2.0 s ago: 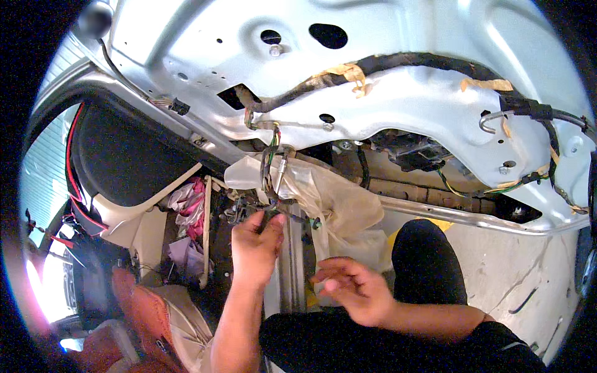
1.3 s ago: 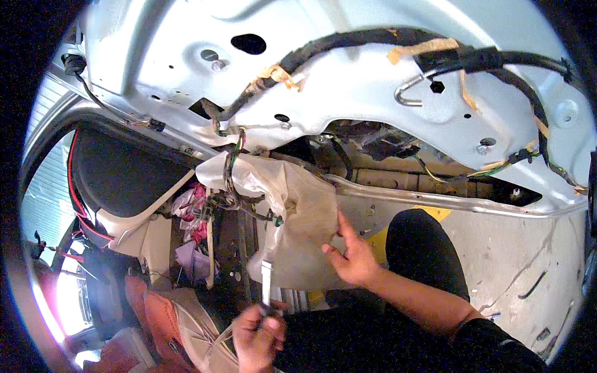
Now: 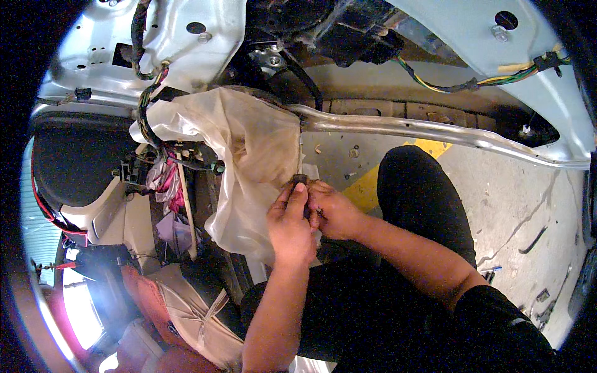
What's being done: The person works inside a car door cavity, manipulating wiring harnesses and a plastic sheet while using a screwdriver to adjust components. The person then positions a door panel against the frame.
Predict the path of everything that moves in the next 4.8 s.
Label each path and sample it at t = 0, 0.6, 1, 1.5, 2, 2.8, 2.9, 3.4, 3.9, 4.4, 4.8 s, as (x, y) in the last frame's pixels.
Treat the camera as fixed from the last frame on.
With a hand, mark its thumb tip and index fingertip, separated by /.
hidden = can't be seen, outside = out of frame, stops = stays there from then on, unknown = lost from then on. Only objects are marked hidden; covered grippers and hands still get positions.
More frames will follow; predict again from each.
left hand: (300, 186)/(308, 186) (300, 187)/(288, 181) (286, 203)/(293, 202) (285, 204)/(301, 206) (285, 203)/(304, 206) (294, 203)/(299, 205) (291, 205)/(305, 208) (280, 207)/(301, 209) (290, 209)/(301, 207) (283, 205)/(300, 209) (279, 202)/(297, 206)
right hand: (308, 217)/(305, 205) (289, 178)/(293, 181) (298, 176)/(291, 177) (297, 184)/(290, 179) (297, 184)/(291, 180) (292, 182)/(294, 186) (298, 178)/(294, 184) (297, 183)/(295, 188) (298, 179)/(294, 184) (299, 176)/(293, 181) (293, 180)/(291, 182)

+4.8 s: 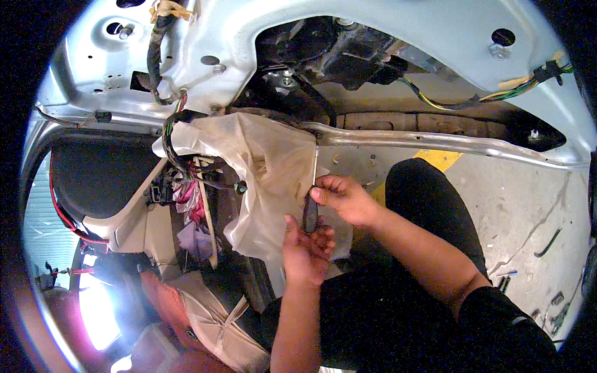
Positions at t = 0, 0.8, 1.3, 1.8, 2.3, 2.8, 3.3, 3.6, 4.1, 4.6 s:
black-handled screwdriver: (312, 189) (310, 193) (313, 192) (312, 192) (311, 193) (318, 200) (325, 197) (341, 213) (202, 318) (188, 315)
left hand: (297, 215)/(314, 219) (315, 216)/(307, 214) (318, 214)/(310, 211) (315, 212)/(310, 213) (307, 212)/(316, 212) (321, 208)/(327, 208) (331, 205)/(328, 209) (348, 223)/(357, 230) (215, 329)/(211, 328) (196, 324)/(190, 325)
right hand: (310, 194)/(308, 196) (309, 197)/(311, 194) (310, 196)/(310, 195) (312, 191)/(314, 195) (310, 196)/(310, 194) (318, 193)/(316, 192) (322, 192)/(320, 188) (334, 207)/(339, 204) (394, 238)/(397, 226) (381, 250)/(385, 239)

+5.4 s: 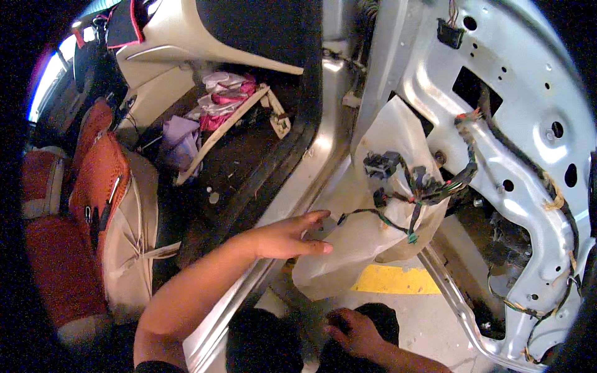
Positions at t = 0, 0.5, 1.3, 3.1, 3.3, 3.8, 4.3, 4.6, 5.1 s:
translucent plastic sheet: (373, 219) (392, 244) (450, 293) (364, 274) (360, 276) (361, 285) (336, 269) (337, 275) (360, 262)
multicolored wiring harness with connectors: (429, 194) (429, 194) (429, 194) (541, 130) (495, 145) (484, 148) (448, 168) (434, 173) (434, 166)
left hand: (328, 247)/(326, 214) (384, 315)/(383, 306) (392, 331)/(400, 317) (308, 245)/(362, 220) (305, 242)/(361, 219) (306, 246)/(368, 226) (284, 286)/(330, 246) (260, 251)/(325, 229) (369, 225)/(380, 216)
right hand: (327, 328)/(331, 314) (360, 351)/(371, 342) (461, 338)/(485, 336) (496, 178)/(500, 169) (453, 190)/(458, 178) (423, 200)/(431, 198) (378, 220)/(380, 208) (370, 234)/(387, 216) (412, 218)/(426, 202)

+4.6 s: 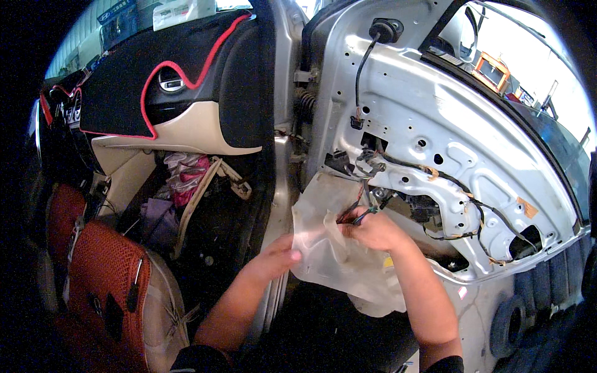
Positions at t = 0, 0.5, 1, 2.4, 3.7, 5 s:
translucent plastic sheet: (340, 247) (342, 252) (333, 245) (330, 246) (360, 242) (427, 197)
multicolored wiring harness with connectors: (362, 191) (360, 188) (349, 189) (343, 195) (371, 185) (368, 185)
left hand: (300, 256)/(321, 236) (338, 231)/(342, 224) (331, 207)/(332, 202) (340, 215)/(329, 210) (360, 211)/(353, 198) (343, 121)/(336, 118)
right hand: (342, 232)/(346, 222) (360, 215)/(363, 206) (339, 213)/(344, 214) (354, 199)/(349, 191) (396, 281)/(406, 267) (495, 172)/(500, 169)

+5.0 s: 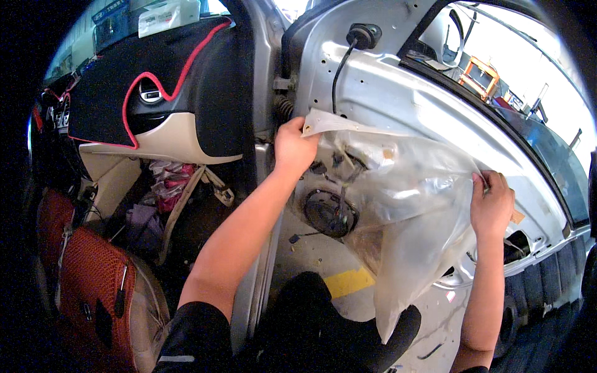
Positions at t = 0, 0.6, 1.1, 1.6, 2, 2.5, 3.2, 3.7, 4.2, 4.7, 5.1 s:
translucent plastic sheet: (406, 205) (413, 207) (414, 209) (412, 219) (373, 217) (366, 214) (365, 229) (355, 216) (337, 216) (348, 210) (351, 204)
black cable with plug: (336, 79) (336, 79) (323, 81) (338, 91) (338, 91) (338, 91) (338, 91) (338, 91) (316, 81) (332, 82) (314, 69)
left hand: (321, 129)/(314, 126) (319, 154)/(317, 147) (323, 121)/(352, 102) (320, 184)/(329, 163) (304, 191)/(294, 178) (307, 180)/(304, 180) (310, 177)/(295, 170) (314, 177)/(297, 165) (314, 175)/(298, 163) stops
right hand: (477, 179)/(483, 175) (363, 195)/(355, 182) (365, 201)/(355, 191) (368, 174)/(377, 148) (400, 151)/(393, 104) (389, 100)/(420, 93) (405, 112)/(431, 109) (392, 108)/(382, 75) (330, 125)/(320, 101) (351, 115)/(354, 110) (338, 92)/(337, 83)

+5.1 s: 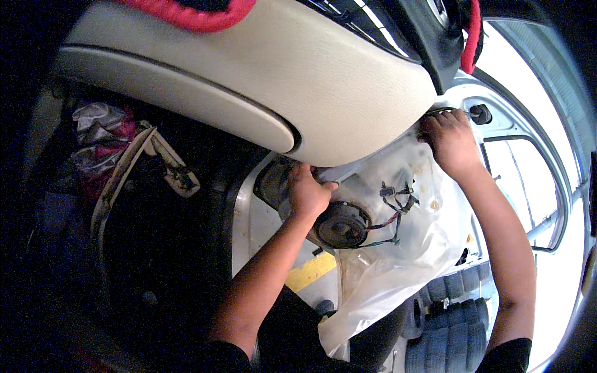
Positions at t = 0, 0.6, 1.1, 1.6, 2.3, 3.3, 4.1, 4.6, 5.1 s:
translucent plastic sheet: (403, 233) (412, 236) (411, 232) (420, 236) (425, 229) (414, 232) (422, 236) (429, 239) (433, 225)
black cable with plug: (437, 110) (427, 108) (426, 106) (449, 112) stops
left hand: (335, 185)/(316, 162) (329, 188)/(312, 168) (355, 180)/(360, 148) (403, 171)/(420, 147) (409, 166)/(425, 142) (426, 142)/(445, 118) (441, 136)/(452, 113) (443, 155)/(455, 116) (421, 171)/(442, 138)
right hand: (428, 134)/(430, 125) (438, 126)/(439, 119) (438, 120)/(438, 115) (444, 134)/(462, 127) (461, 138)/(467, 145) (459, 129)/(465, 140) (445, 218)/(449, 218) (450, 253)/(453, 258) (467, 243)/(473, 240)

